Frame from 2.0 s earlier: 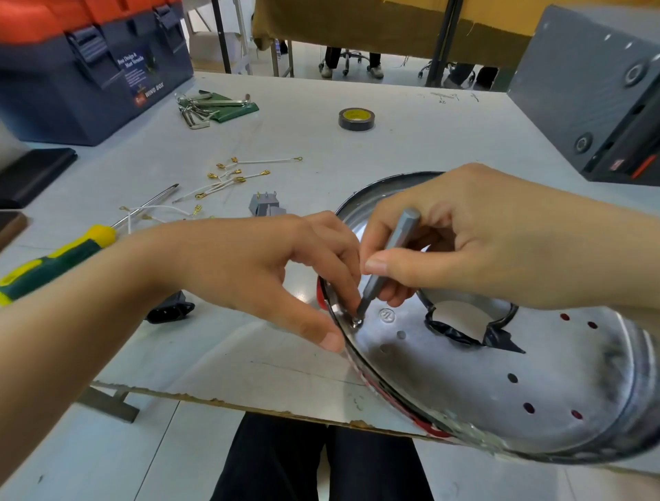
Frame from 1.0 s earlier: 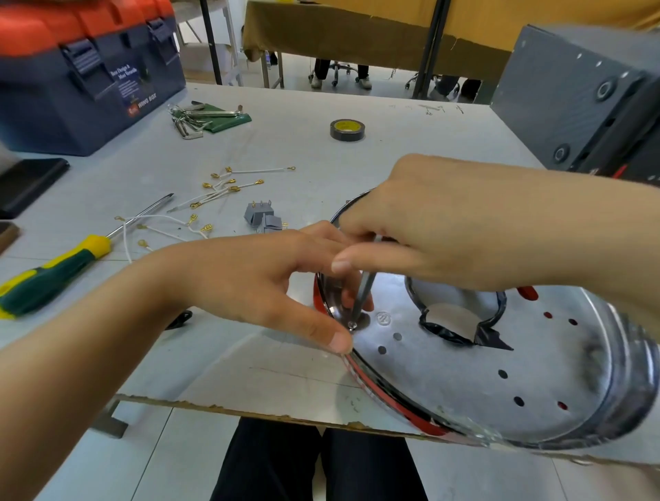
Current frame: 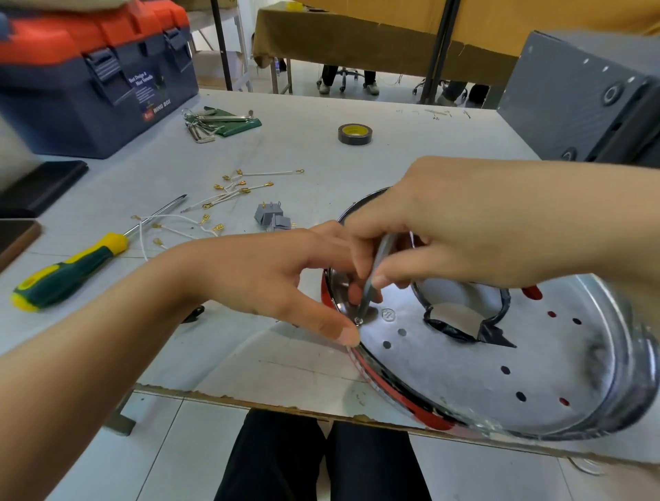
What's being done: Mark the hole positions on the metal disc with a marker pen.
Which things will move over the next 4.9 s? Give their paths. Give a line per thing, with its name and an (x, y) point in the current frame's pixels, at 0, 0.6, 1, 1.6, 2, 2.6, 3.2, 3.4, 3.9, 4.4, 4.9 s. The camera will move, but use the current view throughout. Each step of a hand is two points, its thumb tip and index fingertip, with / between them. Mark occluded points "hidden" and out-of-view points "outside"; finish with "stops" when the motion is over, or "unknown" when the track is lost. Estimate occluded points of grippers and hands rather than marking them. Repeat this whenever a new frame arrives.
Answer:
round metal disc pan with red base: (483, 312) (485, 310) (487, 311) (487, 310) (488, 310) (486, 310) (478, 318) (478, 318) (471, 300) (469, 299) (435, 279)
slim silver pen-shaped screwdriver: (376, 271) (377, 271) (371, 273) (375, 273) (380, 269) (375, 270) (414, 232) (430, 238) (496, 198) (473, 191) (507, 215)
left hand: (356, 334)/(370, 302) (360, 339)/(375, 303) (359, 334)/(384, 304) (360, 335)/(387, 305) (360, 336)/(383, 304) (357, 329)/(378, 299) (261, 310)/(274, 301) (261, 308)/(264, 309) (334, 264)/(335, 263) (362, 253)/(362, 265) (354, 214)/(351, 218)
right hand: (357, 287)/(364, 289) (357, 283)/(362, 286) (330, 274)/(369, 283) (336, 301)/(358, 292) (353, 287)/(375, 280) (342, 274)/(372, 278) (389, 225)/(404, 231) (397, 230)/(416, 232) (466, 224)/(470, 202) (462, 194)/(493, 206) (520, 213)/(542, 217)

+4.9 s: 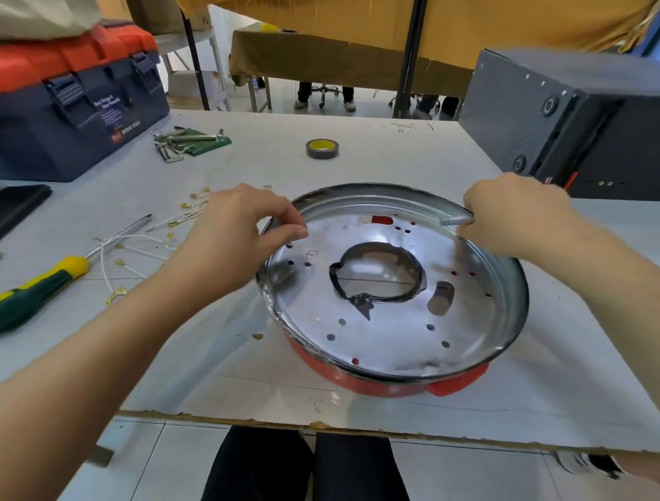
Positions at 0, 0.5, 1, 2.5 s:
round metal disc pan with red base: (390, 284) (399, 287) (399, 294) (395, 289)
slim silver pen-shaped screwdriver: (457, 220) (383, 291) (376, 290) (378, 276)
left hand: (307, 226)/(305, 230) (357, 303)/(355, 305) (339, 313)/(357, 316) (359, 359)/(362, 367)
right hand: (469, 218)/(486, 221) (359, 332)/(390, 318) (344, 328)/(381, 319) (352, 288)/(387, 306)

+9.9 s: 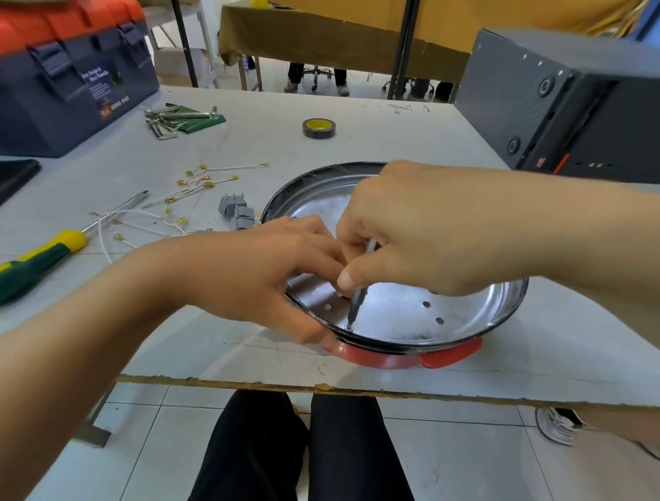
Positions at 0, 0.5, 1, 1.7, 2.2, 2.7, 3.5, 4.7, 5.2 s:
round metal disc pan with red base: (393, 265) (393, 261) (393, 261) (393, 261) (393, 261) (390, 259) (378, 249) (418, 245) (408, 241)
slim silver pen-shaped screwdriver: (361, 284) (414, 218) (405, 228) (416, 226) (429, 223) (431, 206) (417, 228) (401, 244) (399, 243)
small silver screw: (349, 327) (324, 321) (324, 321) (324, 321) (324, 321) hidden hidden hidden hidden
left hand: (344, 342)/(356, 317) (339, 299)/(364, 274) (211, 242)/(226, 243) (223, 265)/(225, 263) (241, 219)/(243, 224) (419, 302)/(396, 281) (339, 250)/(356, 258) (375, 273)/(393, 276) (372, 299)/(380, 299)
right hand: (339, 283)/(335, 267) (407, 239)/(405, 226) (400, 234)/(389, 238) (392, 237)/(403, 246) (403, 227)/(417, 256) (425, 208)/(425, 202) (394, 247)/(390, 240) (367, 261)/(391, 271) (375, 254)/(385, 269)

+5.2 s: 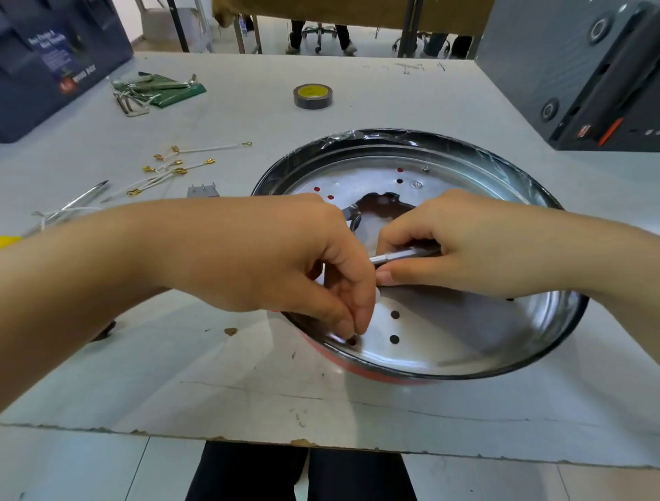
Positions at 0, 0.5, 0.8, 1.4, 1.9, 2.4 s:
slim silver pen-shaped screwdriver: (402, 254) (406, 251) (406, 248) (408, 247) (392, 226) (435, 236)
right hand: (369, 273)/(385, 285) (380, 268)/(381, 273) (384, 265)/(381, 268) (381, 272)/(402, 281) (392, 238)/(382, 241) (407, 277)/(409, 265)

